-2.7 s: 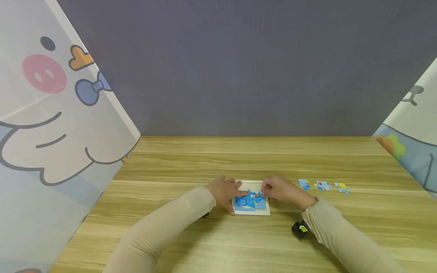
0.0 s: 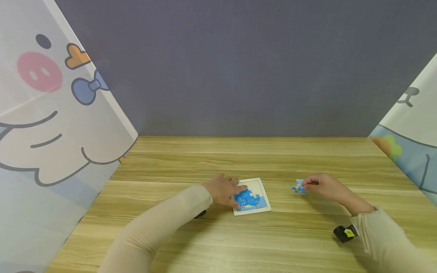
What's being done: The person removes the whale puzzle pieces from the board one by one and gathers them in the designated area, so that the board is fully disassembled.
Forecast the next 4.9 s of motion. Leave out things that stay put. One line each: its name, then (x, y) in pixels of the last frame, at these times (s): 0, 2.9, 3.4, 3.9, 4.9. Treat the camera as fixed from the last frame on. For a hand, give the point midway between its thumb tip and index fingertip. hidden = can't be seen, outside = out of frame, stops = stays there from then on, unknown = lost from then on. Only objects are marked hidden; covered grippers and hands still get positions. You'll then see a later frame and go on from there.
blue whale tail puzzle piece: (299, 187) (348, 203) stops

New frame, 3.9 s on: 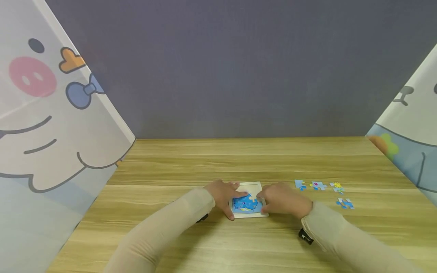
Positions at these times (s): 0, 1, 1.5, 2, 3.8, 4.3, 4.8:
light blue corner puzzle piece: (258, 207) (262, 204) (279, 203) (303, 206) hidden hidden hidden
right hand: (262, 211) (264, 212) (279, 208) (305, 212) unknown

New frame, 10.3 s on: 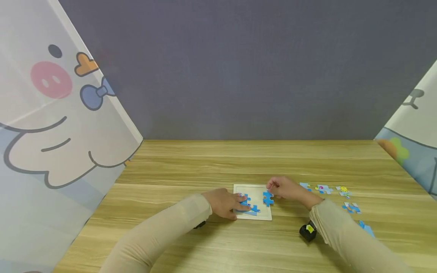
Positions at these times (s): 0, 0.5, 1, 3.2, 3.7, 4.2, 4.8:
bright blue whale body puzzle piece: (268, 198) (276, 197) (287, 198) hidden hidden (331, 206) (330, 205)
right hand: (269, 194) (279, 193) (289, 194) unknown

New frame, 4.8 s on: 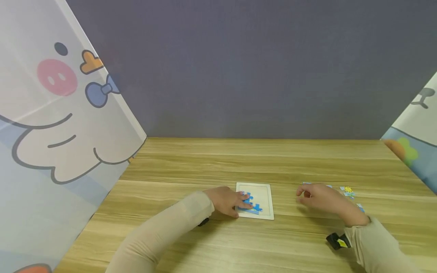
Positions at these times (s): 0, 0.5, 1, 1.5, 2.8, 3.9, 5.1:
blue whale belly puzzle piece: (254, 210) (254, 210) (254, 210) (254, 208) (281, 204) hidden hidden
left hand: (246, 217) (248, 218) (245, 219) (245, 219) (245, 213) (243, 207) unknown
right hand: (300, 203) (271, 209) (260, 213) (258, 217) (286, 206) unknown

